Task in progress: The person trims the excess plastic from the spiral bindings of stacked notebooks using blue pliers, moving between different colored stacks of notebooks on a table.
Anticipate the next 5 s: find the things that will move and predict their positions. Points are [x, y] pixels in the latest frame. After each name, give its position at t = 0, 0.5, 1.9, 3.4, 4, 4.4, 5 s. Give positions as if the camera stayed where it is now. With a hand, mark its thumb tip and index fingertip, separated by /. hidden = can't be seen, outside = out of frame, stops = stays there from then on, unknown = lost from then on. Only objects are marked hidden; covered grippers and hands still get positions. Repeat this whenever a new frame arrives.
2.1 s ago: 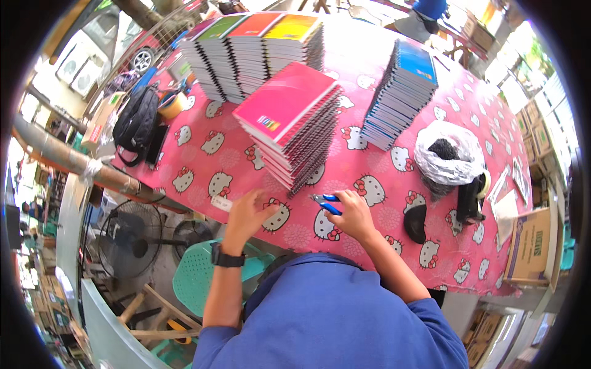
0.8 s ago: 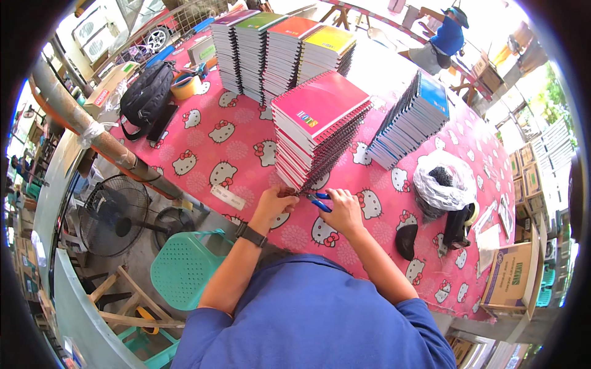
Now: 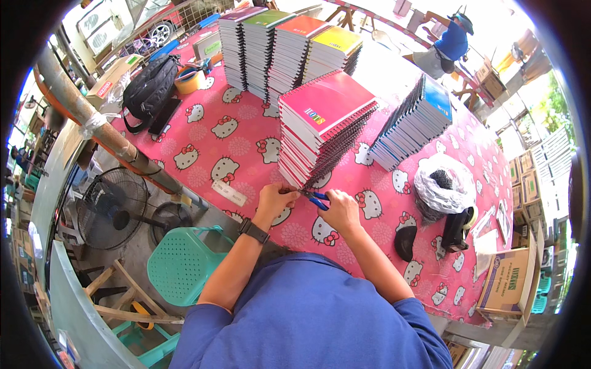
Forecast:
blue pliers: [317, 198] [316, 199] [317, 198] [335, 219] [336, 224] [341, 215] [359, 203]
left hand: [296, 192]/[294, 191] [299, 196]/[296, 191] [296, 198]/[293, 196] [321, 234]/[318, 228] [435, 190]/[433, 168] [522, 265]/[533, 248] [340, 122]/[319, 68]
right hand: [319, 208]/[327, 197] [318, 207]/[327, 191] [323, 206]/[330, 193] [333, 228]/[346, 210] [327, 225]/[341, 207] [337, 228]/[351, 208] [360, 205]/[355, 194]

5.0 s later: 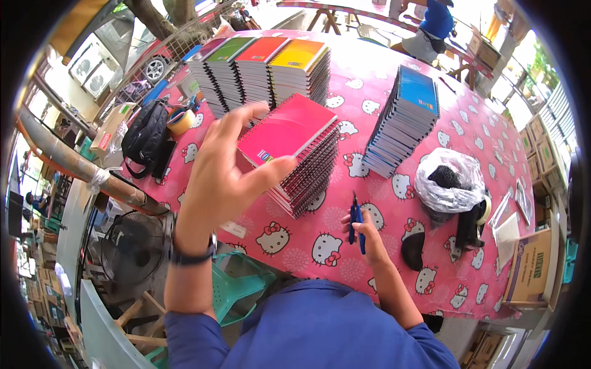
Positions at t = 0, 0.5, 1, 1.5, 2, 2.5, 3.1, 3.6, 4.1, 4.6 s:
blue pliers: [356, 220] [319, 200] [308, 196] [324, 205] [345, 228] [345, 226] [350, 219] [363, 216] stops
stack of pink spiral notebooks: [295, 152] [295, 152] [295, 152] [295, 152] [295, 152] [295, 152] [295, 152] [295, 152] [281, 165] [290, 149]
left hand: [286, 162]/[260, 106] [312, 160]/[284, 85] [313, 161]/[288, 91] [318, 159]/[285, 90] [305, 169]/[302, 100] [306, 173]/[302, 102] [300, 173]/[296, 100] [245, 191]/[243, 171] [260, 202]/[261, 193] [265, 187]/[268, 179]
right hand: [356, 222]/[352, 210] [316, 220]/[317, 184] [310, 216]/[312, 182] [323, 228]/[328, 197] [338, 242]/[343, 225] [337, 241]/[345, 223] [345, 235]/[352, 214] [335, 226]/[340, 210] [307, 228]/[305, 220] [306, 221]/[303, 209]

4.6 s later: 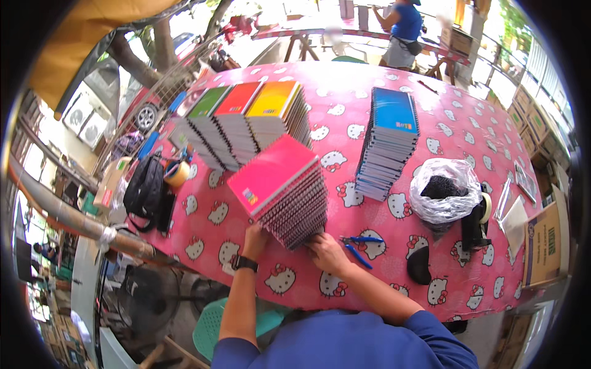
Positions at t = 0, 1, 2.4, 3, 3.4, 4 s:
blue pliers: [356, 246] [293, 241] [293, 251] [294, 247] stops
left hand: [268, 228]/[270, 220] [301, 200]/[282, 131] stops
right hand: [311, 256]/[307, 245] [296, 252]/[294, 225] [294, 260]/[284, 249] [296, 263]/[293, 237] [298, 255]/[295, 236] [298, 258]/[296, 234]

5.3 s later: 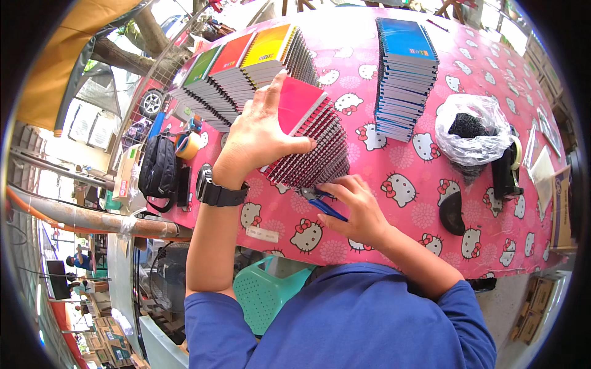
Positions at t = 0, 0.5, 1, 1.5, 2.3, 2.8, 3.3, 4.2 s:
blue pliers: [319, 200] [319, 203] [325, 205] [324, 203] [322, 207] [327, 214] [329, 207] [333, 211]
right hand: [322, 218]/[320, 191] [324, 213]/[316, 203] [326, 212]/[321, 205] [327, 214]/[325, 191] [322, 220]/[321, 205] [326, 220]/[321, 206] [332, 217]/[326, 199] [332, 215]/[326, 208]

